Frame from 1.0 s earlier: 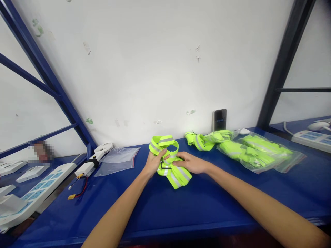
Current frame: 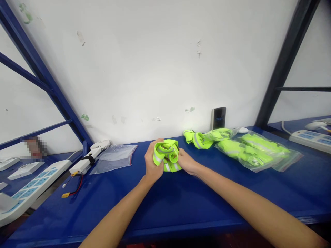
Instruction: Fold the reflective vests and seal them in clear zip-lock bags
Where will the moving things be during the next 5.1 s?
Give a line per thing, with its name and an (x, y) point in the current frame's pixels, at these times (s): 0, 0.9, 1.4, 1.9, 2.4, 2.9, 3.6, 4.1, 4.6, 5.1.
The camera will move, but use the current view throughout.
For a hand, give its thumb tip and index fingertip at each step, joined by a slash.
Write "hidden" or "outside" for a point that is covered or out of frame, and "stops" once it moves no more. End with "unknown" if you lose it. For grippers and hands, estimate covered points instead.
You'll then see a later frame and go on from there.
neon yellow reflective vest: (167, 155) (172, 151) (170, 144) (168, 143) (159, 155) (158, 172) (158, 157) (162, 154) (166, 154) (163, 154)
left hand: (166, 153)/(165, 145) (175, 163)/(183, 155) (163, 159)/(175, 149) (158, 146)/(165, 151) (145, 143)/(152, 144) (154, 147)/(152, 157) (150, 145)/(152, 152) (161, 151)/(161, 144) (173, 176)/(164, 142) (171, 171)/(165, 143)
right hand: (166, 158)/(163, 154) (172, 144)/(171, 147) (172, 132)/(171, 134) (176, 132)/(170, 132) (159, 148)/(156, 149) (154, 166)/(161, 168) (155, 153)/(159, 152) (163, 149)/(162, 139) (166, 141)/(168, 141) (166, 141)/(166, 143)

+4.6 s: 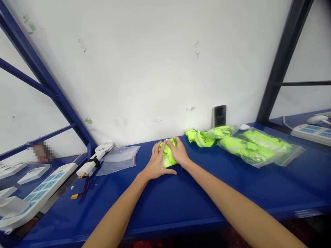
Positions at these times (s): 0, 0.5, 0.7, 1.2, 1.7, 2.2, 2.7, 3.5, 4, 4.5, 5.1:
neon yellow reflective vest: (169, 153) (166, 153) (167, 154) (162, 152) (154, 152) (155, 153) (159, 152) (162, 153) (175, 150) (175, 154) (176, 151)
clear zip-lock bag: (121, 155) (121, 155) (121, 155) (121, 155) (121, 155) (121, 155) (121, 155) (121, 155) (122, 155) (147, 150) (149, 149)
left hand: (176, 174)/(166, 142) (175, 170)/(167, 142) (174, 169)/(169, 144) (157, 149)/(163, 147) (146, 147)/(157, 144) (146, 145)/(158, 144) (149, 142)/(156, 145) (154, 146)/(156, 143) (137, 151)/(137, 151) (158, 151)/(157, 151) (165, 153)/(167, 151)
right hand: (168, 141)/(170, 141) (168, 141)/(168, 143) (169, 144)/(170, 143) (166, 141)/(163, 139) (154, 159)/(157, 145) (157, 153)/(162, 150) (160, 154)/(165, 151) (163, 151)/(167, 151) (176, 142)/(178, 142) (174, 146)/(175, 145) (178, 142)/(178, 141)

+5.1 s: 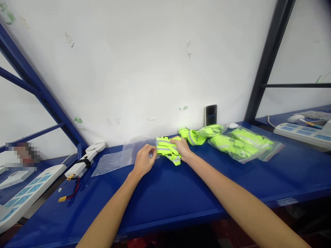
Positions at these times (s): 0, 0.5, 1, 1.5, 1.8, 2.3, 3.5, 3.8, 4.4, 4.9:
neon yellow reflective vest: (169, 149) (169, 150) (167, 155) (164, 153) (166, 156) (165, 155) (164, 154) (164, 156) (164, 159) (160, 157)
clear zip-lock bag: (141, 148) (142, 149) (141, 155) (141, 154) (142, 156) (142, 158) (146, 158) (145, 158) (149, 160) (148, 158)
left hand: (158, 152)/(160, 150) (157, 158)/(160, 143) (163, 167)/(163, 146) (164, 164)/(157, 139) (164, 164)/(163, 143) (164, 166)/(162, 142) (164, 163)/(160, 142) (166, 167)/(162, 142) (169, 168)/(165, 144) (166, 168)/(160, 143)
right hand: (171, 141)/(171, 140) (169, 142)/(170, 141) (165, 146)/(167, 146) (167, 143)/(170, 141) (165, 144)/(167, 143) (161, 148)/(164, 144) (163, 146)/(160, 145) (162, 148)/(162, 147) (161, 151)/(158, 157) (166, 162)/(164, 157)

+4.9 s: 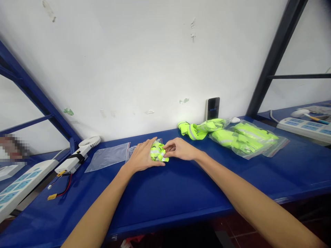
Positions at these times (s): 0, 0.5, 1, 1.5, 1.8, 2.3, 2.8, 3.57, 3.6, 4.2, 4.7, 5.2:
neon yellow reflective vest: (158, 152) (145, 155) (144, 158) (146, 171) (146, 170) (147, 170) (148, 169) (150, 170) (150, 171) stops
clear zip-lock bag: (145, 154) (144, 156) (145, 158) (145, 173) (145, 173) (146, 172) (147, 171) (150, 173) (150, 173) stops
left hand: (165, 165)/(158, 138) (167, 166)/(167, 145) (165, 154)/(163, 138) (157, 151)/(153, 153) (157, 149)/(153, 154) (152, 143)/(151, 151) (155, 142)/(158, 146) (156, 142)/(160, 144) (156, 142)/(160, 144) (154, 140)/(159, 142) (156, 143)/(158, 146) (158, 144)/(159, 147)
right hand: (165, 158)/(162, 153) (160, 159)/(160, 161) (159, 150)/(158, 152) (161, 160)/(161, 162) (162, 157)/(161, 158) (159, 150)/(160, 151) (160, 145)/(159, 148) (157, 145)/(160, 148) (157, 145)/(160, 147) (160, 146)/(157, 147) (160, 146)/(158, 149) (160, 146)/(160, 150)

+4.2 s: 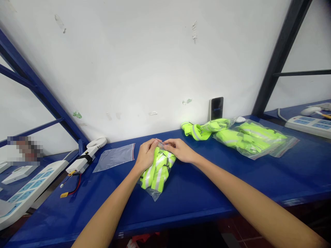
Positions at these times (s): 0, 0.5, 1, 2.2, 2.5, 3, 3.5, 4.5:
neon yellow reflective vest: (157, 169) (157, 170) (158, 171) (159, 176) (159, 178) (159, 183) (158, 176) (166, 179)
clear zip-lock bag: (157, 172) (157, 171) (157, 172) (158, 178) (158, 180) (158, 186) (156, 179) (167, 182)
left hand: (158, 141)/(163, 142) (160, 144)/(162, 146) (162, 144)/(163, 147) (164, 146)/(164, 149) (166, 148)/(165, 151) (163, 153)/(160, 156) (157, 149)/(160, 150) (160, 158)/(158, 162)
right hand: (164, 146)/(161, 147) (164, 147)/(162, 149) (164, 147)/(164, 150) (165, 150)/(165, 154) (165, 151)/(167, 155) (163, 155)/(163, 157) (163, 152)/(164, 155) (165, 155)/(164, 155)

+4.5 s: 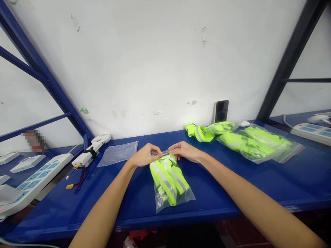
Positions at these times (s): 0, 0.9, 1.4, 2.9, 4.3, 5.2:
left hand: (164, 156)/(162, 160) (165, 152)/(164, 159) (166, 153)/(165, 158) (168, 153)/(167, 156) (167, 152)/(161, 158) (166, 153)/(158, 157)
right hand: (169, 154)/(167, 154) (169, 154)/(168, 154) (169, 154)/(167, 153) (169, 153)/(169, 154) (170, 152)/(176, 157) (170, 148)/(174, 155)

